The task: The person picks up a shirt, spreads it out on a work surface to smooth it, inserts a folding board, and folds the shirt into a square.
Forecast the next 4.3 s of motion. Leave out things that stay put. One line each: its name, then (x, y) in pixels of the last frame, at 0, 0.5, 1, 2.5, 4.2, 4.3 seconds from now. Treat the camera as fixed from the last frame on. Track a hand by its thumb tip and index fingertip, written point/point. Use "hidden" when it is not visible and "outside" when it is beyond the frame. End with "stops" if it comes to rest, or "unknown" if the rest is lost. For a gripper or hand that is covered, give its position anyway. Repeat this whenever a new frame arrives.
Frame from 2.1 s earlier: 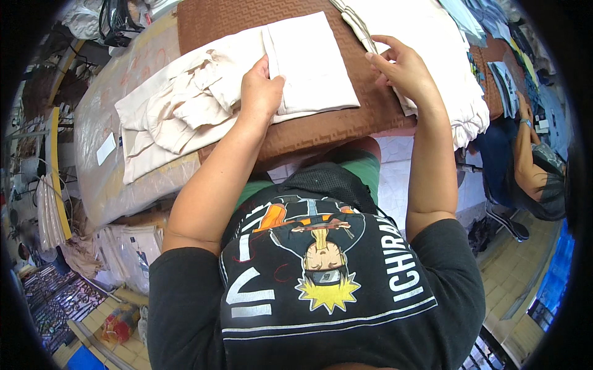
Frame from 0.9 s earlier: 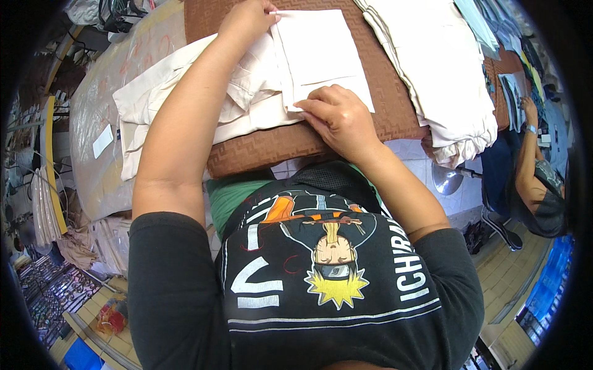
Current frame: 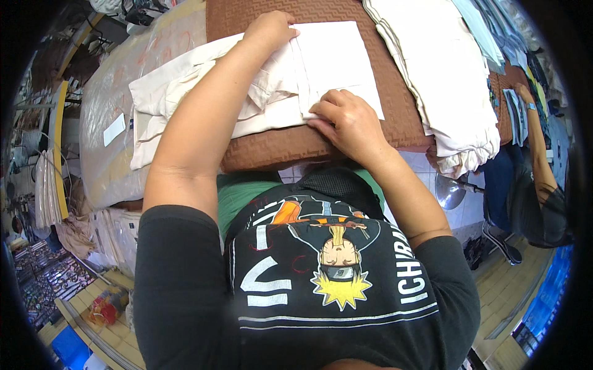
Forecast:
cream button-front shirt with hang tag: (261, 87) (264, 89) (251, 88) (198, 95) (181, 107) (181, 107)
left hand: (294, 29)/(290, 24) (291, 25)/(288, 15) (357, 120)/(341, 74) (138, 123)/(159, 101) (182, 146)/(178, 133) (184, 147)/(179, 134)
right hand: (315, 122)/(321, 113) (320, 117)/(325, 113) (373, 93)/(377, 108) (191, 31)/(195, 30) (225, 134)/(222, 128) (227, 134)/(222, 128)

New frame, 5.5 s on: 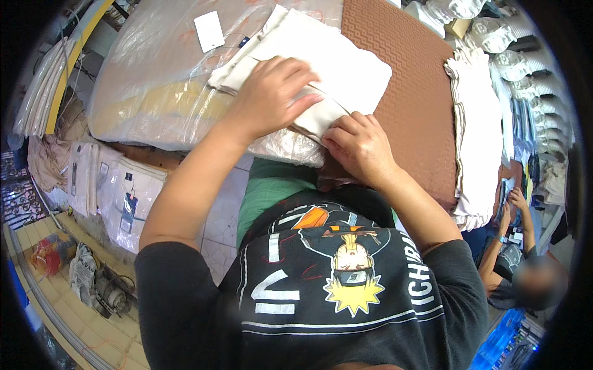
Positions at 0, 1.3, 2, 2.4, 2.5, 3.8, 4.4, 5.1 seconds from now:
cream button-front shirt with hang tag: (313, 70) (297, 82) (309, 67) (308, 69) (306, 70) (301, 65) (383, 88) (369, 131)
left hand: (316, 101)/(316, 81) (234, 87)/(216, 81) (234, 78)/(214, 75) (235, 71)/(226, 70) (234, 69)/(226, 68) (225, 59)/(247, 51) outside (358, 41)/(350, 42)
right hand: (333, 144)/(333, 138) (288, 20)/(286, 16) (233, 102)/(246, 61) (234, 96)/(246, 61) (235, 94)/(244, 63) (287, 68)/(277, 69) (493, 53)/(466, 25) (417, 91)/(408, 84)

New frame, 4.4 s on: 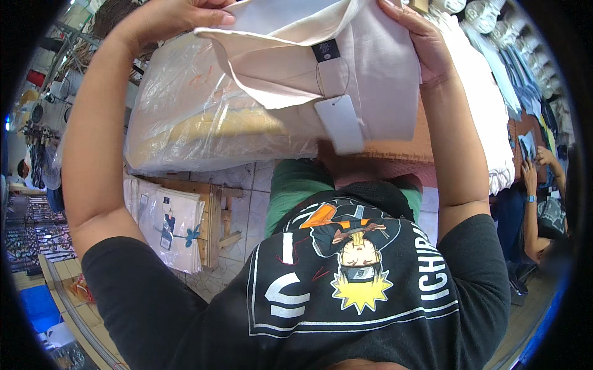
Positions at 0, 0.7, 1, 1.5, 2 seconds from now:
cream button-front shirt with hang tag: (324, 69) (362, 122) (359, 124) stops
left hand: (230, 21)/(230, 20) (326, 49)/(325, 53) (320, 56)/(317, 56) (336, 55)/(330, 56) (352, 56)/(347, 53)
right hand: outside (394, 73)/(387, 71) (392, 65)/(391, 63) (397, 61)/(398, 69) (397, 75)/(401, 81)

